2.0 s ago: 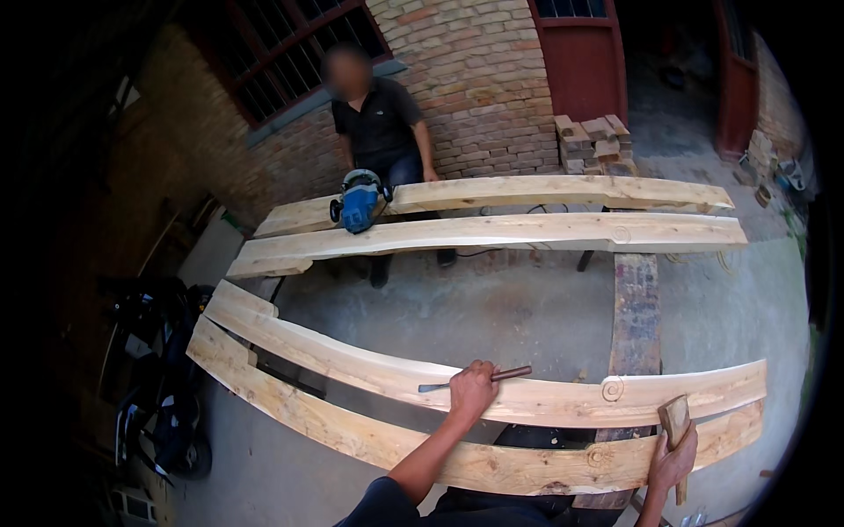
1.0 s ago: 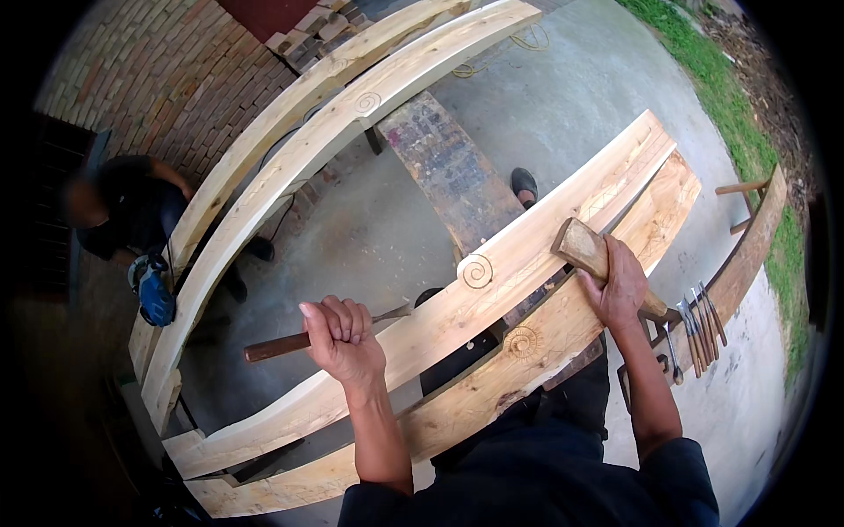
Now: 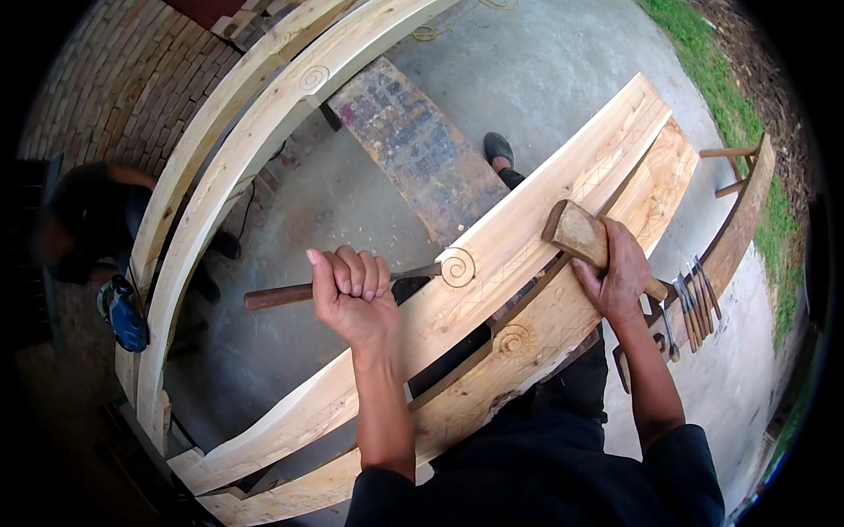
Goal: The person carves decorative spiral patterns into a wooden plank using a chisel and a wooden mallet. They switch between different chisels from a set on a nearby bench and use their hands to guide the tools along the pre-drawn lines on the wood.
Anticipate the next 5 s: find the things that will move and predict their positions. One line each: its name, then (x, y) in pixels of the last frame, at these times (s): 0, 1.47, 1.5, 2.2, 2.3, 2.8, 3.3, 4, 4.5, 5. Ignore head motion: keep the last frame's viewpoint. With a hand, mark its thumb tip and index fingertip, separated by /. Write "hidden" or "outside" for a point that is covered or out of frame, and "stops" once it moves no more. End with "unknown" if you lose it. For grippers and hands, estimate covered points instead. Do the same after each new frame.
wooden mallet: (596, 245) (348, 138) (337, 127) (400, 168) (433, 157) (430, 172) (429, 186) (371, 129) (176, 191) (417, 223)
chisel with reddish-brown handle: (340, 286) (368, 252) (370, 250) (349, 319) (341, 330) (349, 314) (351, 316) hidden hidden (356, 317)
left hand: (303, 251)/(341, 289) (373, 201)/(386, 253) (374, 202)/(387, 252) (315, 283)/(360, 319) (297, 302)/(346, 331) (306, 283)/(353, 317) (305, 287)/(354, 318) (352, 241)/(363, 244) (416, 254)/(363, 239) (360, 272)/(378, 312)
right hand: (579, 259)/(606, 216) (309, 125)/(276, 129) (319, 138)/(287, 145) (463, 137)/(379, 85) (481, 147)/(408, 85) (479, 165)/(402, 111) (469, 165)/(409, 132) (306, 235)/(263, 220) (177, 221)/(156, 197) (354, 213)/(341, 196)

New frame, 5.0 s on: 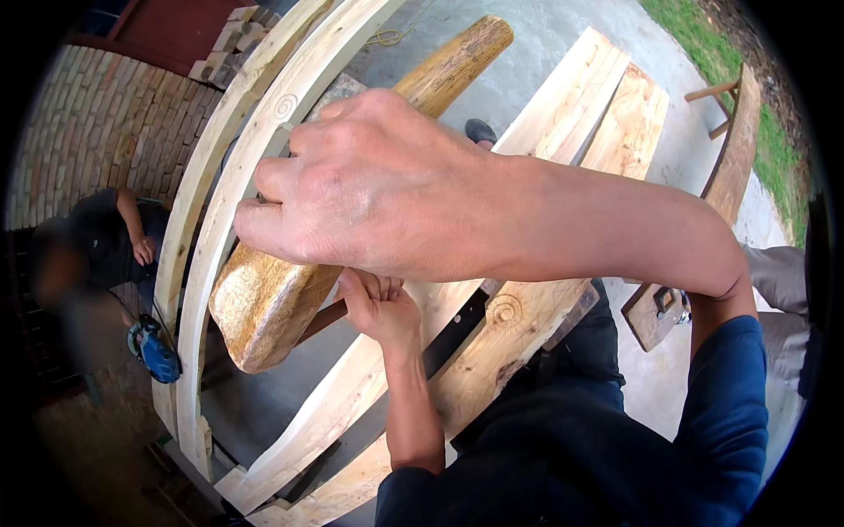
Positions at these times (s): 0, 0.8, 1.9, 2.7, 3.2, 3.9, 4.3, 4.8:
wooden mallet: (343, 211) (349, 223) (562, 215) stops
chisel with reddish-brown handle: (346, 307) (344, 308) (609, 338) (697, 280) (684, 270) stops
chisel with long golden-brown handle: hidden hidden (711, 269) hidden hidden hidden (701, 263) (714, 332)
left hand: (343, 267)/(366, 300) (379, 253)/(368, 249) (595, 352)/(600, 345) (528, 343)/(535, 336) (523, 341)/(530, 331) (538, 343)/(547, 331) stops
right hand: (305, 215)/(293, 204) (350, 233)/(317, 226) (600, 357)/(615, 345) (681, 294)/(689, 297) (676, 281)/(687, 283) (698, 278)/(697, 275) (708, 294)/(713, 294) (712, 335)/(716, 337)

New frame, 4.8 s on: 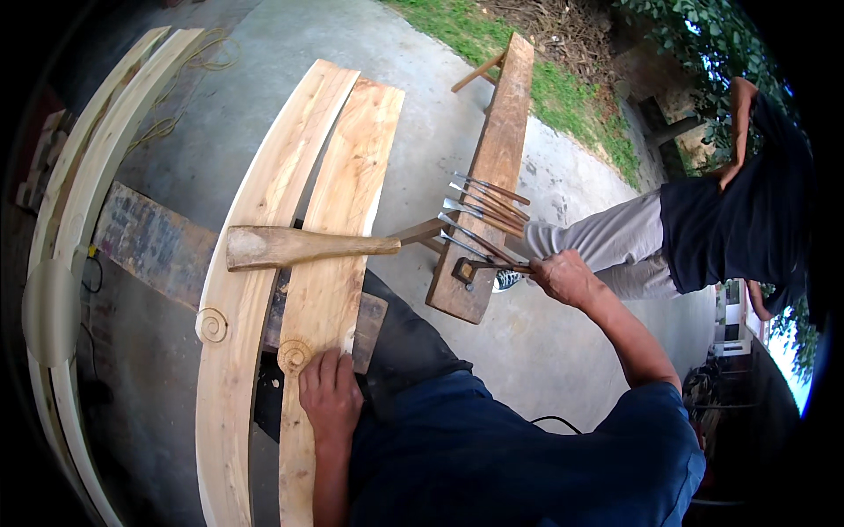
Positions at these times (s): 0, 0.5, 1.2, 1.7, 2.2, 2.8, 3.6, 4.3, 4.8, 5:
wooden mallet: (303, 246) (303, 246) (303, 246) (293, 246) (273, 232) (136, 204) (91, 229) (118, 225) (114, 214) (54, 140)
chisel with long golden-brown handle: (530, 270) (523, 264) (280, 378) (110, 349) (115, 332) (127, 325) (143, 330) (120, 320) (120, 307) (119, 311)
left hand: (346, 369)/(346, 356) (350, 369)/(350, 355) (329, 371)/(317, 356) (161, 335)/(161, 334) (173, 329)/(173, 330) (182, 327)/(182, 330) (189, 327)/(185, 330) (116, 308)/(151, 341) (135, 282)/(156, 324) (131, 288)/(153, 326)
right hand: (535, 274)/(542, 273) (525, 267)/(525, 269) (347, 353)/(332, 339) (307, 287)/(275, 230) (264, 243)/(257, 221) (134, 258)/(124, 213) (78, 250)/(70, 248) (135, 195)/(97, 201) (101, 214)/(80, 204) (62, 179)/(53, 140)

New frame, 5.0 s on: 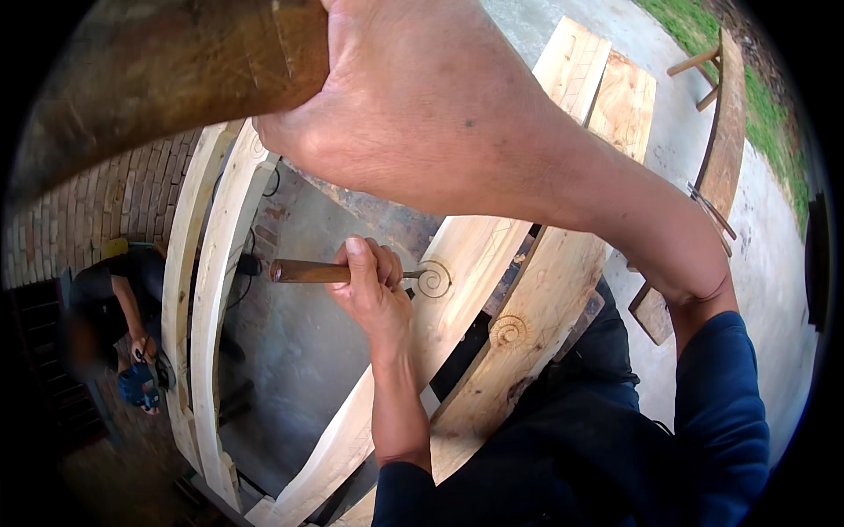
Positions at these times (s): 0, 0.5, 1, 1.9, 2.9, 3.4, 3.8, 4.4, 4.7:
wooden mallet: (251, 59) (426, 162) (472, 162) (327, 9) (493, 167) (432, 141) (453, 131) (601, 205) (604, 204)
chisel with long golden-brown handle: (346, 273) (328, 284) (343, 262) (366, 249) (380, 246) (383, 248) (383, 245) (541, 279) (535, 265)
left hand: (351, 236)/(370, 276) (298, 253)/(340, 289) (334, 223)/(360, 272) (392, 212)/(401, 248) (412, 218)/(411, 224) (414, 212)/(410, 253) (402, 203)/(408, 244) (575, 247)/(544, 275) (560, 232)/(532, 262)
right hand: (270, 112)/(244, 60) (465, 154)/(404, 110) (498, 156)/(446, 118) (354, 90)/(335, 51) (524, 159)/(488, 105) (443, 106)/(411, 86) (497, 118)/(458, 76) (575, 216)/(581, 210) (578, 215)/(583, 206)

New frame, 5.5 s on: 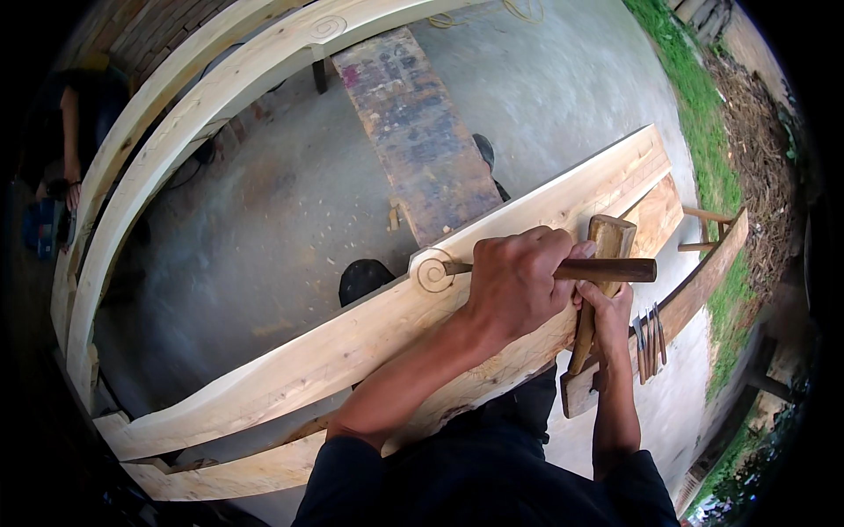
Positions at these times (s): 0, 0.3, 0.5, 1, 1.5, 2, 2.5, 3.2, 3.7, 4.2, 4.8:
wooden mallet: (600, 279) (650, 248) (739, 251) (737, 226) (589, 241) (598, 255) stops
chisel with long golden-brown handle: (551, 269) (534, 245) (536, 244) (533, 255) (552, 400) (575, 413) (650, 371) (645, 365) stops
narrow gouge with dark brown handle: hidden hidden hidden hidden (654, 327) (654, 327) (654, 327) (654, 327) (655, 327) (665, 353) (630, 417)
left hand: (575, 248)/(550, 267) (563, 225)/(540, 241) (562, 225)/(540, 241) (562, 239)/(535, 258) (525, 400)/(517, 392) (549, 398)/(557, 392) (506, 389)/(520, 383) (499, 383)/(514, 380) (500, 383)/(515, 380) (506, 385)/(519, 379) (509, 386)/(523, 382)
right hand: (579, 285)/(583, 278) (617, 261)/(632, 250) (698, 224)/(727, 195) (690, 229)/(711, 211) (576, 261)/(613, 230) (541, 420)/(544, 404) (625, 376)/(632, 367) (618, 371)/(626, 363) (656, 338)/(657, 332) (664, 367)/(667, 362) (626, 414)/(622, 418)

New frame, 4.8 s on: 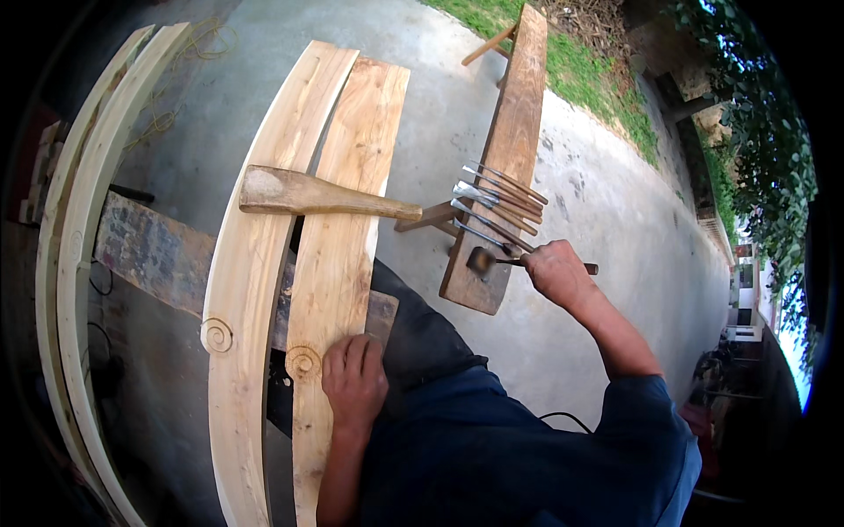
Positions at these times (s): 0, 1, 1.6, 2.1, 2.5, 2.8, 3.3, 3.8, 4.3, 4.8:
wooden mallet: (320, 196) (320, 196) (320, 192) (361, 168) (238, 182) (256, 184) (432, 222) (407, 224) (401, 226) (397, 231)
narrow gouge with dark brown handle: (543, 265) (322, 349) (287, 323) (263, 302) (236, 297) (244, 294) (289, 326) (279, 331) (263, 332) (234, 335)
left hand: (374, 354)/(376, 343) (330, 315)/(302, 356) (291, 286)/(268, 333) (250, 270)/(244, 320) (212, 275)/(223, 320) (217, 270)/(226, 316) (302, 287)/(282, 326) (283, 286)/(274, 331) (257, 290)/(253, 337) (208, 291)/(222, 340)
right hand: (536, 266)/(537, 271) (351, 185)/(354, 148) (321, 209)/(324, 157) (363, 162)/(347, 129) (242, 187)/(227, 103) (276, 192)/(251, 106) (355, 216)/(375, 161) (345, 232)/(359, 152) (338, 233)/(348, 162) (319, 233)/(345, 126)

